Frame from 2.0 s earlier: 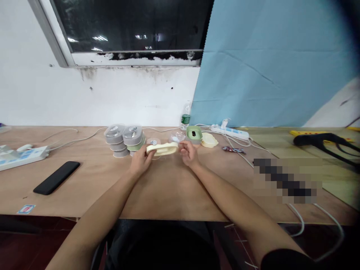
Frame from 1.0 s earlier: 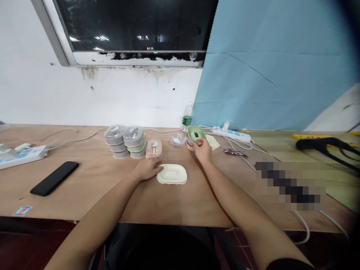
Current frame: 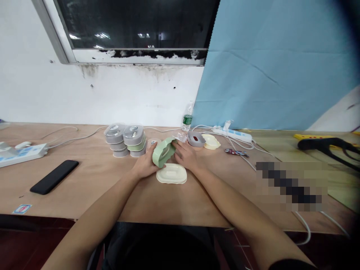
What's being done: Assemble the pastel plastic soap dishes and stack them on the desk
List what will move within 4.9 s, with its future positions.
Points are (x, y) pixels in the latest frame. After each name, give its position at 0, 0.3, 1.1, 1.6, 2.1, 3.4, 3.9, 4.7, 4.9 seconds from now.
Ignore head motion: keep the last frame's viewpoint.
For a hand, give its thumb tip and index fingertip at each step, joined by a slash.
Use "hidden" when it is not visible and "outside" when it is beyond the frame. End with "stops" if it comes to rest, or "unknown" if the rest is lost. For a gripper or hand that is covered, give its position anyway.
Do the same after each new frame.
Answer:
green slotted soap dish tray: (164, 151) (166, 146) (175, 161) (172, 167) (171, 170) stops
clear soap dish lid: (180, 137) (180, 137) (180, 137) (180, 137) (180, 137) (176, 139) (170, 145) (167, 162) (167, 162)
left hand: (164, 166)/(157, 143) (162, 159)/(158, 146) (159, 162)/(167, 152) (158, 163)/(168, 154) (159, 163)/(166, 160) (162, 166)/(164, 160) (161, 161)/(157, 150) (164, 174)/(160, 155) (163, 174)/(159, 155)
right hand: (176, 153)/(172, 143) (179, 151)/(174, 141) (184, 166)/(178, 150) (180, 175)/(176, 158) (178, 179)/(175, 161) (179, 146)/(182, 142) (182, 145)/(177, 147) (171, 153)/(176, 158) (173, 151)/(174, 157)

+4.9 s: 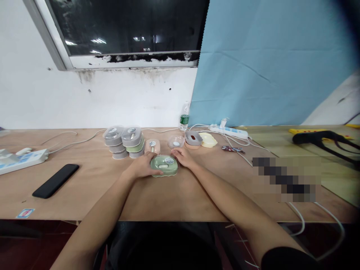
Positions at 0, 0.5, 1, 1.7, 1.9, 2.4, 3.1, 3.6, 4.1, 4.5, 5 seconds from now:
green slotted soap dish tray: (165, 166) (165, 166) (166, 167) (167, 166) (168, 164) (152, 146) (154, 145) (152, 144) stops
clear soap dish lid: (165, 161) (166, 162) (167, 162) (169, 163) (169, 162) (153, 142) (154, 142) (151, 140) stops
cream soap dish base: (208, 140) (208, 140) (208, 140) (208, 140) (208, 140) (208, 140) (208, 140) (208, 140) (208, 140) (207, 138) (209, 131)
left hand: (161, 173)/(157, 155) (161, 176)/(157, 156) (162, 177)/(160, 154) (161, 181)/(162, 155) (161, 177)/(164, 153) (156, 157)/(145, 139) (155, 156)/(149, 143) (154, 152)/(149, 142) (158, 160)/(159, 157) (161, 165)/(161, 163) (160, 167)/(161, 159)
right hand: (171, 150)/(172, 156) (171, 152)/(173, 155) (171, 155)/(173, 155) (174, 149)/(176, 153) (176, 147)/(177, 152) (175, 148)/(177, 153) (173, 151)/(175, 155) (173, 151)/(174, 154) (202, 137)/(201, 135) (207, 142)/(210, 140) (212, 137)/(213, 137)

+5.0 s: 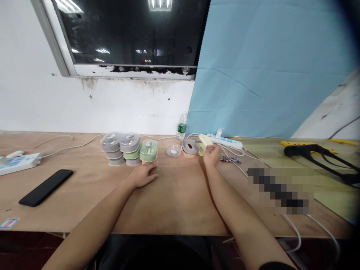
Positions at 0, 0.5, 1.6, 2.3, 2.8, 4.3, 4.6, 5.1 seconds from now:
cream soap dish base: (206, 141) (175, 152) (170, 176) (164, 179) (163, 180) hidden hidden hidden
gray slotted soap dish tray: (190, 146) (190, 146) (190, 146) (187, 141) (163, 166) (164, 179) stops
left hand: (157, 175)/(158, 167) (157, 176)/(156, 162) (162, 178)/(163, 170) (157, 175)/(160, 168) (155, 168)/(149, 149) (157, 172)/(156, 172) (157, 173)/(157, 172) (156, 169)/(155, 161)
right hand: (209, 147)/(209, 146) (188, 151)/(187, 151) (189, 149)/(191, 148) (186, 148)/(190, 148) (172, 171)/(173, 164) (173, 160)/(175, 152) (174, 160)/(176, 157) (179, 158)/(181, 155)

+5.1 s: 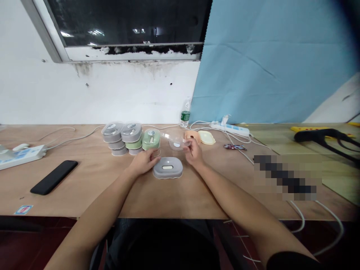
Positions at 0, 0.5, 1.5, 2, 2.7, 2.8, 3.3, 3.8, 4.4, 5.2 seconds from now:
gray slotted soap dish tray: (168, 167) (168, 167) (168, 167) (168, 167) (167, 163) (168, 162) (170, 153) (152, 138) (150, 136) (151, 134)
clear soap dish lid: (175, 142) (166, 151) (168, 164) (167, 164) (168, 160) (168, 160) (171, 150) (153, 133) (150, 131) (151, 130)
left hand: (160, 158)/(158, 151) (158, 154)/(155, 141) (161, 161)/(158, 162) (161, 161)/(158, 163) (161, 176)/(160, 155) (162, 176)/(161, 152) (164, 167)/(164, 146) (156, 149)/(143, 133) (154, 144)/(142, 132) (150, 143)/(148, 133)
right hand: (183, 146)/(184, 143) (177, 147)/(180, 158) (175, 159)/(184, 163) (175, 159)/(184, 159) (176, 155)/(176, 155) (176, 154)/(175, 155) (184, 140)/(179, 146) (175, 148)/(174, 147) (174, 148)/(173, 148) (182, 142)/(182, 143)

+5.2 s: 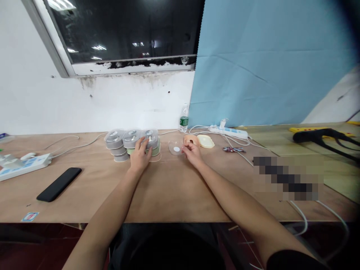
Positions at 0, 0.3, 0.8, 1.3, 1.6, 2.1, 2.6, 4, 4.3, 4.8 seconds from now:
cream soap dish base: (206, 141) (206, 141) (205, 139) (204, 141) (207, 127) (172, 158) (172, 171) stops
peach slotted soap dish tray: (191, 141) (191, 141) (191, 141) (191, 141) (191, 141) (191, 141) (191, 141) (173, 150) (172, 149) (169, 153)
left hand: (151, 148)/(148, 139) (154, 150)/(148, 137) (162, 165)/(163, 160) (162, 169)/(163, 163) (162, 169)/(163, 163) (165, 171)/(159, 150) (166, 181)/(167, 164) (163, 166)/(159, 149) (162, 163)/(157, 147) (159, 160)/(154, 147)
right hand: (182, 146)/(182, 147) (208, 141)/(208, 139) (202, 146)/(203, 144) (204, 147)/(204, 146) (204, 138)/(210, 138) (182, 148)/(182, 151) (176, 157)/(179, 159) (182, 154)/(182, 149) (179, 154)/(180, 147) (176, 151)/(178, 145)

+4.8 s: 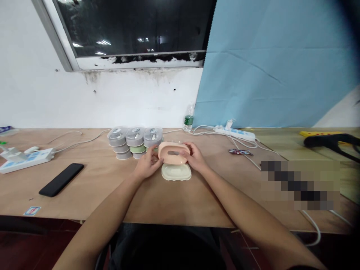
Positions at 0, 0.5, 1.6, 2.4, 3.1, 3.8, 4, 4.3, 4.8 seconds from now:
peach slotted soap dish tray: (174, 153) (174, 159) (176, 167) (176, 168) (171, 168) stops
clear soap dish lid: (180, 146) (180, 146) (180, 146) (180, 146) (180, 148) (172, 158) (173, 156) (171, 163) (173, 161)
left hand: (162, 159)/(158, 146) (164, 160)/(160, 147) (168, 166)/(166, 156) (168, 168)/(167, 157) (161, 163)/(162, 157) (162, 158)/(161, 149) (164, 162)/(162, 152) (169, 179)/(166, 155) (169, 173)/(165, 155)
right hand: (181, 151)/(182, 145) (182, 154)/(182, 155) (182, 162)/(186, 161) (181, 156)/(183, 157) (182, 156)/(185, 155) (181, 152)/(178, 152) unknown

